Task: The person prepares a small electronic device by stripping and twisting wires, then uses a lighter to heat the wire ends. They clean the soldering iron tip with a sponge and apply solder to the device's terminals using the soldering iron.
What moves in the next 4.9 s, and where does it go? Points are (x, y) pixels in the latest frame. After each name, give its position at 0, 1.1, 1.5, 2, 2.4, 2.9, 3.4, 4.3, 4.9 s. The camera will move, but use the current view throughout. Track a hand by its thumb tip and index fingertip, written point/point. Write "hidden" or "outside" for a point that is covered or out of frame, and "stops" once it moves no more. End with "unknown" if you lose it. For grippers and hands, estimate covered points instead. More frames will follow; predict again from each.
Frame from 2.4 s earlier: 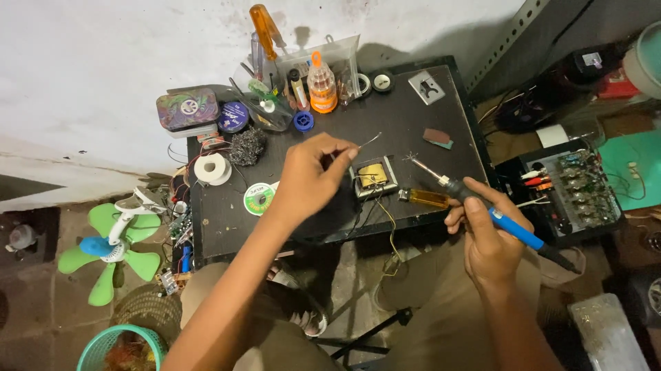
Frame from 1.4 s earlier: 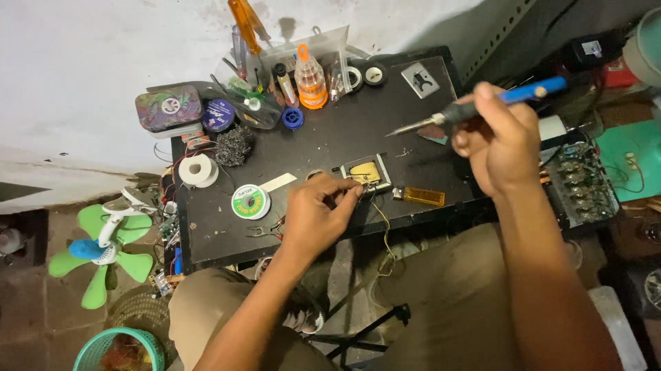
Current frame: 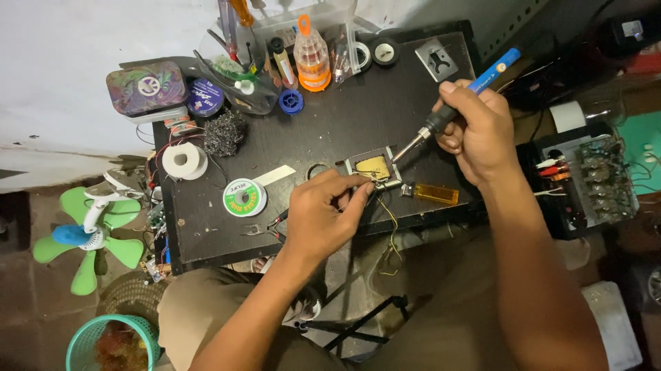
blue-handled soldering iron: (456, 105) (448, 108) (447, 108) (446, 108) (447, 108) (448, 107) (447, 107) (478, 140) (452, 233)
right hand: (443, 87)/(436, 110) (434, 90)/(431, 113) (432, 91)/(431, 113) (432, 90)/(431, 112) (431, 91)/(431, 112) (431, 91)/(432, 112) (431, 90)/(432, 113) (467, 127)/(454, 119) (441, 233)/(442, 209)

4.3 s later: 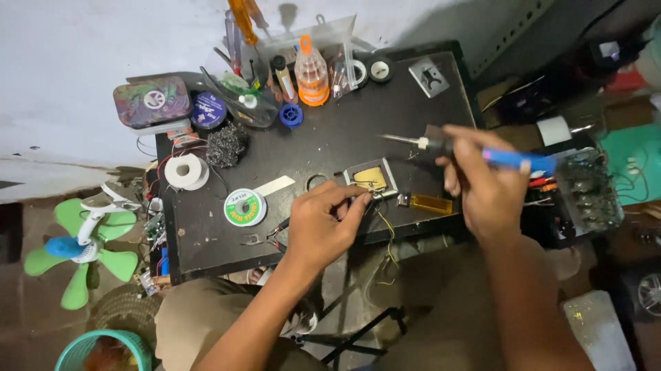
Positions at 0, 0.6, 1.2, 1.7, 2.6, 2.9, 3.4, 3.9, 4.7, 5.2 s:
blue-handled soldering iron: (470, 151) (448, 240) (451, 235) (444, 260) (448, 257) (449, 255) (448, 254) stops
right hand: (460, 140)/(447, 132) (437, 241)/(438, 217) (438, 229)/(439, 215) (428, 251)/(434, 239) (431, 245)/(437, 236) (434, 243)/(438, 235) (430, 245)/(435, 235) (426, 245)/(431, 236) stops

